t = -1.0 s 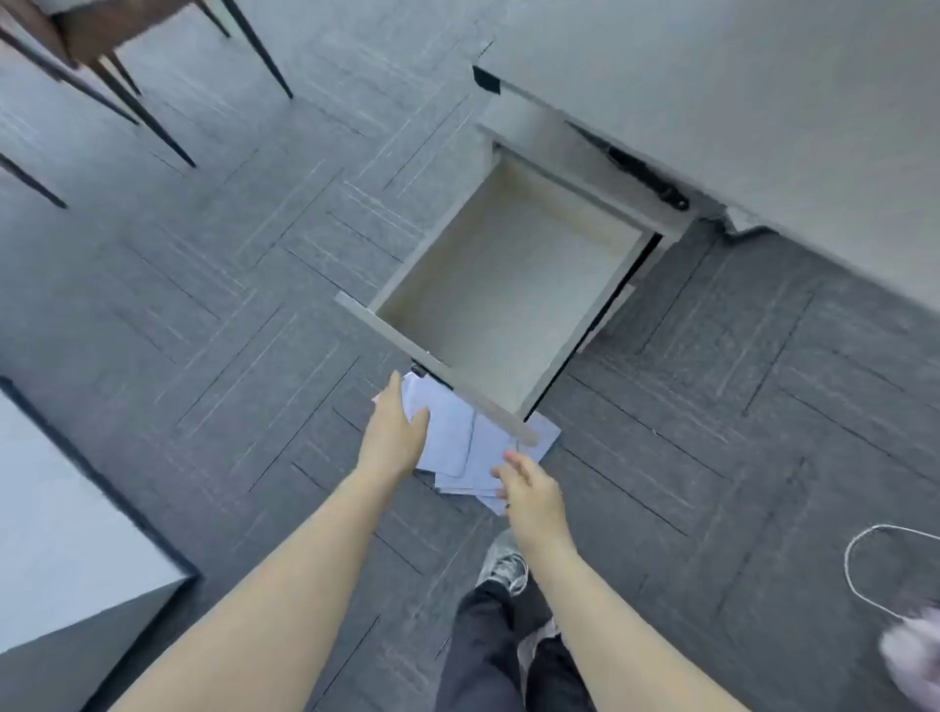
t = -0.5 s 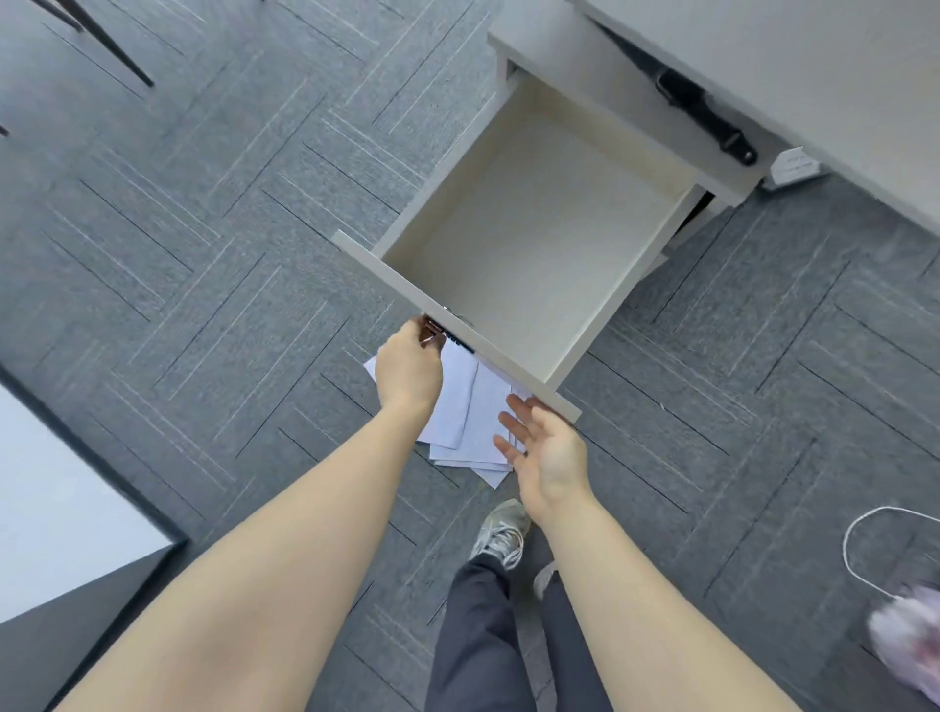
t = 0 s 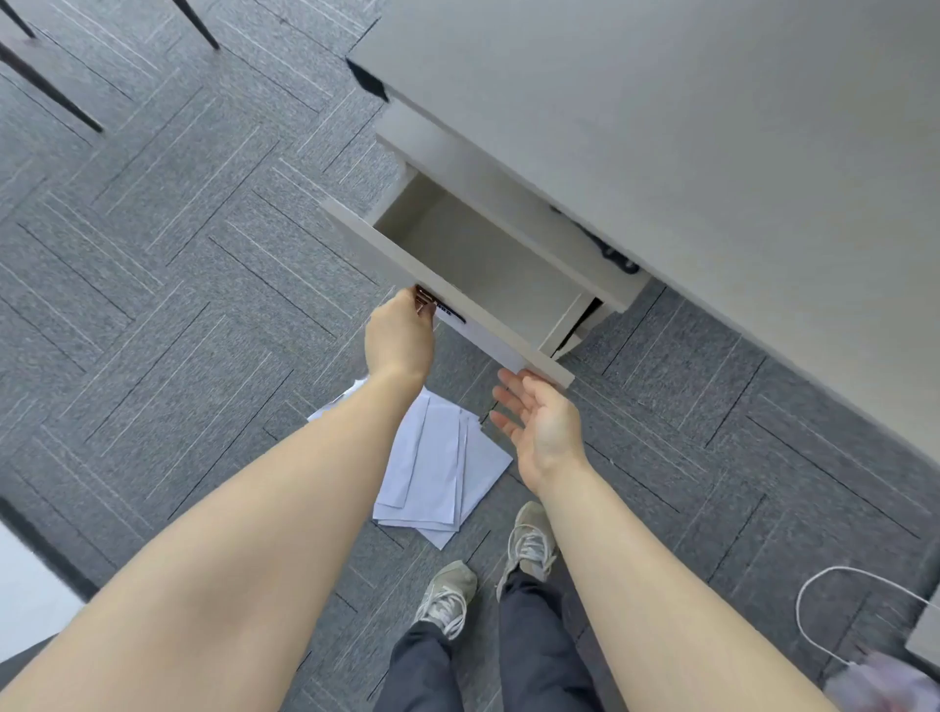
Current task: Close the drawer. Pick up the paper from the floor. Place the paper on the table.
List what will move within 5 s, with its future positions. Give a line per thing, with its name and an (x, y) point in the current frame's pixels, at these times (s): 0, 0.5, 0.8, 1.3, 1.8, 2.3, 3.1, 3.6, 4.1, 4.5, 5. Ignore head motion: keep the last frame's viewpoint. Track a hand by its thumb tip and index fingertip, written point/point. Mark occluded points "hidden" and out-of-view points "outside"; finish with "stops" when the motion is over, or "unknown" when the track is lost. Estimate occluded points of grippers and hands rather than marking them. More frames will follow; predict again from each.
light gray drawer with black lock: (467, 286) (498, 241) (494, 245) (502, 254) (502, 254) (502, 254) (502, 254) (502, 254) (502, 254) (502, 254) hidden
stack of white paper sheets: (426, 462) (426, 462) (426, 462) (426, 462) (426, 462) (413, 445) (422, 452) (376, 351) outside outside outside
left hand: (425, 302)/(420, 307) (477, 235)/(467, 237) (473, 241)/(460, 245) (457, 274)/(446, 273) (316, 454)/(314, 447) (363, 410)/(339, 399) (380, 456)/(386, 444) (283, 395)/(280, 387) outside unknown
right hand: (524, 383)/(511, 369) (568, 319)/(568, 300) (567, 321)/(565, 304) (544, 332)/(553, 314) (433, 492)/(440, 490) (447, 470)/(468, 483) (420, 465)/(438, 466) (363, 417)/(389, 393) unknown

